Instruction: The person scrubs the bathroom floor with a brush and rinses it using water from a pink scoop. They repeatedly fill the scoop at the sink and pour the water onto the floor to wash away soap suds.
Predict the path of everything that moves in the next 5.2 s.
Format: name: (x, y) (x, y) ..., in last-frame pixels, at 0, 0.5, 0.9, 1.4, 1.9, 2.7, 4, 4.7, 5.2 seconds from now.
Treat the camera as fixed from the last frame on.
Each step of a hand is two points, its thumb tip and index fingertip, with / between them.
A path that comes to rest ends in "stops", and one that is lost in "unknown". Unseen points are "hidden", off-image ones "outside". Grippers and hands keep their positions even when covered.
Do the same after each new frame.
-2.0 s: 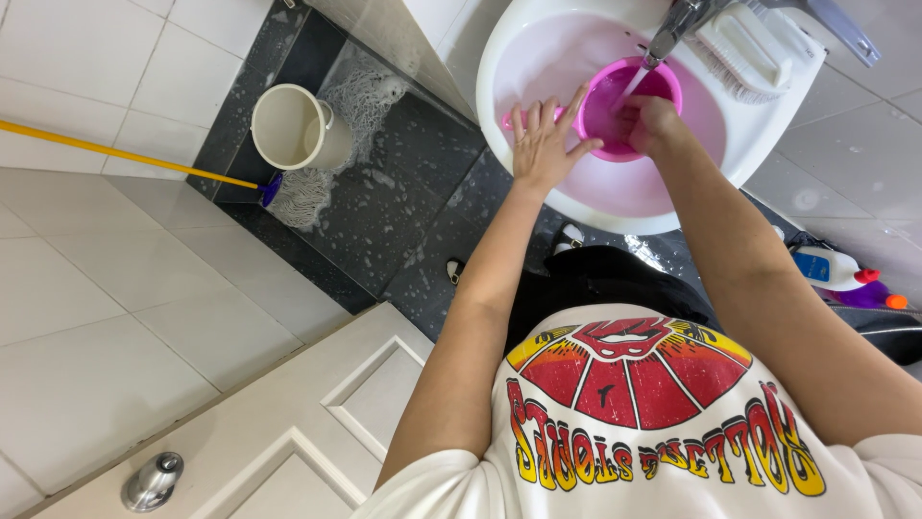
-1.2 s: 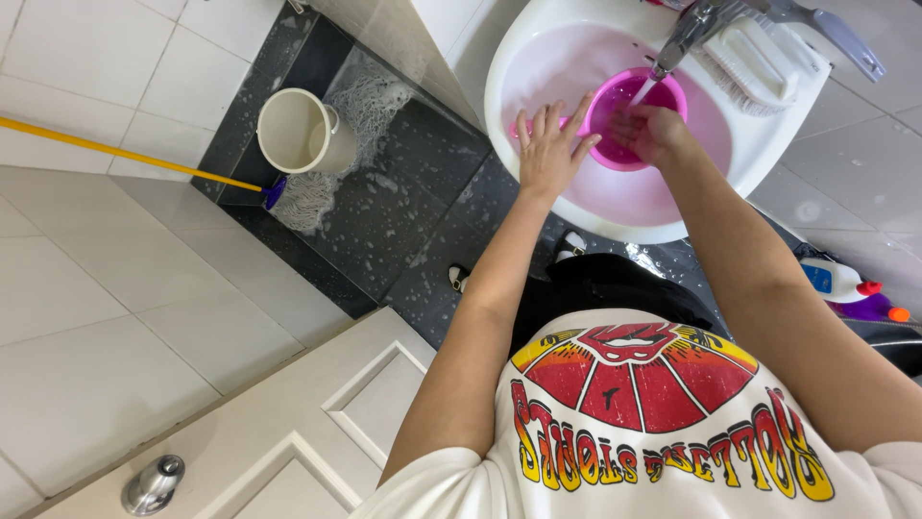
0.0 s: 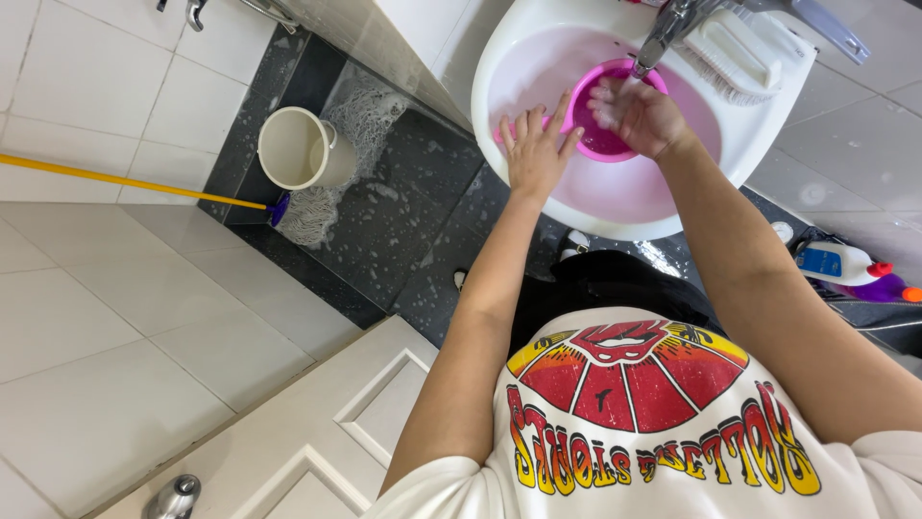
right hand: (629, 81)/(602, 81) (616, 95)/(611, 86) (617, 95)/(605, 90) (640, 91)/(637, 87) (639, 94)/(624, 78) (633, 98)/(617, 83) (633, 99)/(618, 86) (625, 100)/(615, 88) (664, 67)/(653, 70)

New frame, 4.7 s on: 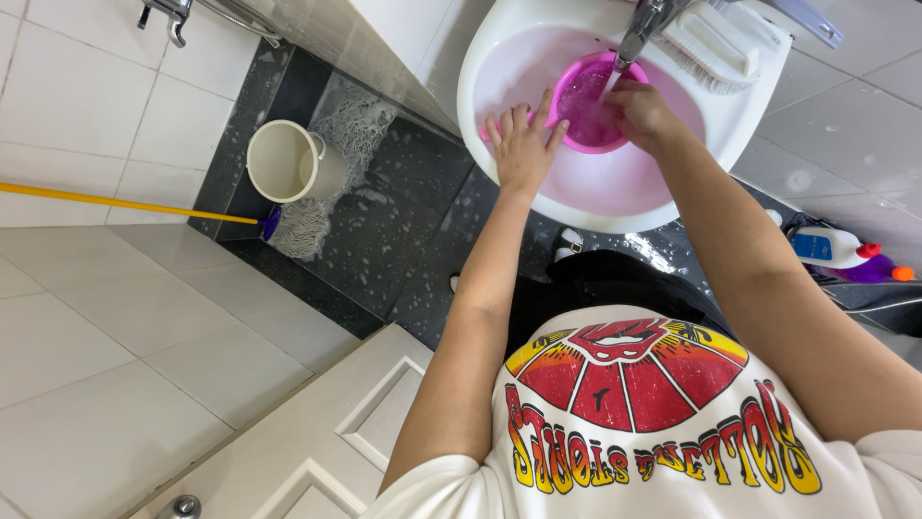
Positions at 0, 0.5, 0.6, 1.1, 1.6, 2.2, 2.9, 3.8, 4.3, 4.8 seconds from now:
pink plastic water scoop: (599, 102) (602, 104) (604, 107) (606, 107) (542, 134) (293, 154) (145, 159) (158, 82) (137, 49) (125, 45)
left hand: (568, 125)/(551, 86) (570, 126)/(550, 90) (573, 127)/(547, 100) (575, 166)/(555, 152) (544, 193)/(541, 201) (320, 202)/(332, 215) (179, 177)/(198, 183) (181, 97)/(194, 103) (158, 82)/(169, 85) (151, 66)/(167, 73)
right hand: (609, 95)/(598, 85) (644, 62)/(634, 65) (688, 30)/(679, 23) (699, 27)/(685, 16) (556, 95)/(545, 90) (298, 126)/(294, 127) (110, 92)/(96, 108) (124, 21)/(106, 27) (205, 54)/(202, 59) outside

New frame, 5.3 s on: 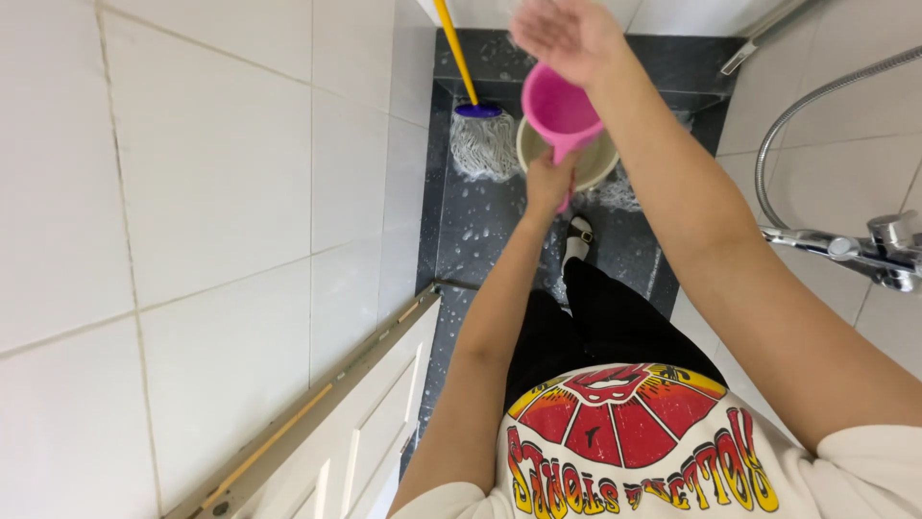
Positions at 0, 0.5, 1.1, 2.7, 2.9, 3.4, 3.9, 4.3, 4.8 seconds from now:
pink plastic water scoop: (565, 104) (490, 159) (457, 241) (464, 273) (460, 285) (443, 306) (447, 313) (439, 338) (445, 333)
left hand: (579, 149)/(577, 159) (506, 209)/(506, 210) (475, 285)/(479, 288) (484, 315)/(489, 311) (480, 331)/(477, 317) (469, 340)/(474, 338) (472, 361)/(464, 347) (467, 372)/(468, 364) (470, 377)/(454, 360)
right hand: outside/(546, 12) (505, 133)/(501, 139) unknown

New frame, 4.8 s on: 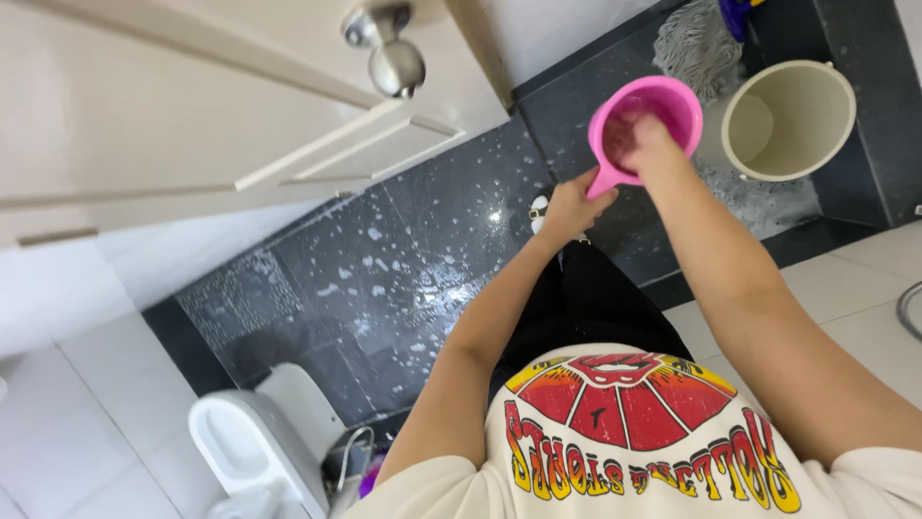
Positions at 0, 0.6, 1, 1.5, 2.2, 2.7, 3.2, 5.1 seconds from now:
pink plastic water scoop: (643, 131) (524, 163) (381, 249) (259, 324) (157, 367) (91, 430) (113, 449) outside
left hand: (613, 190)/(599, 164) (544, 218)/(536, 204) (420, 289)/(400, 275) (297, 336)/(301, 330) (196, 372)/(195, 369) (118, 409)/(115, 425) (124, 433)/(130, 419) unknown
right hand: (627, 110)/(621, 106) (535, 126)/(523, 131) (385, 206)/(385, 208) (196, 292)/(189, 314) (204, 328)/(204, 336) (68, 385)/(85, 387) (105, 443)/(137, 432) outside

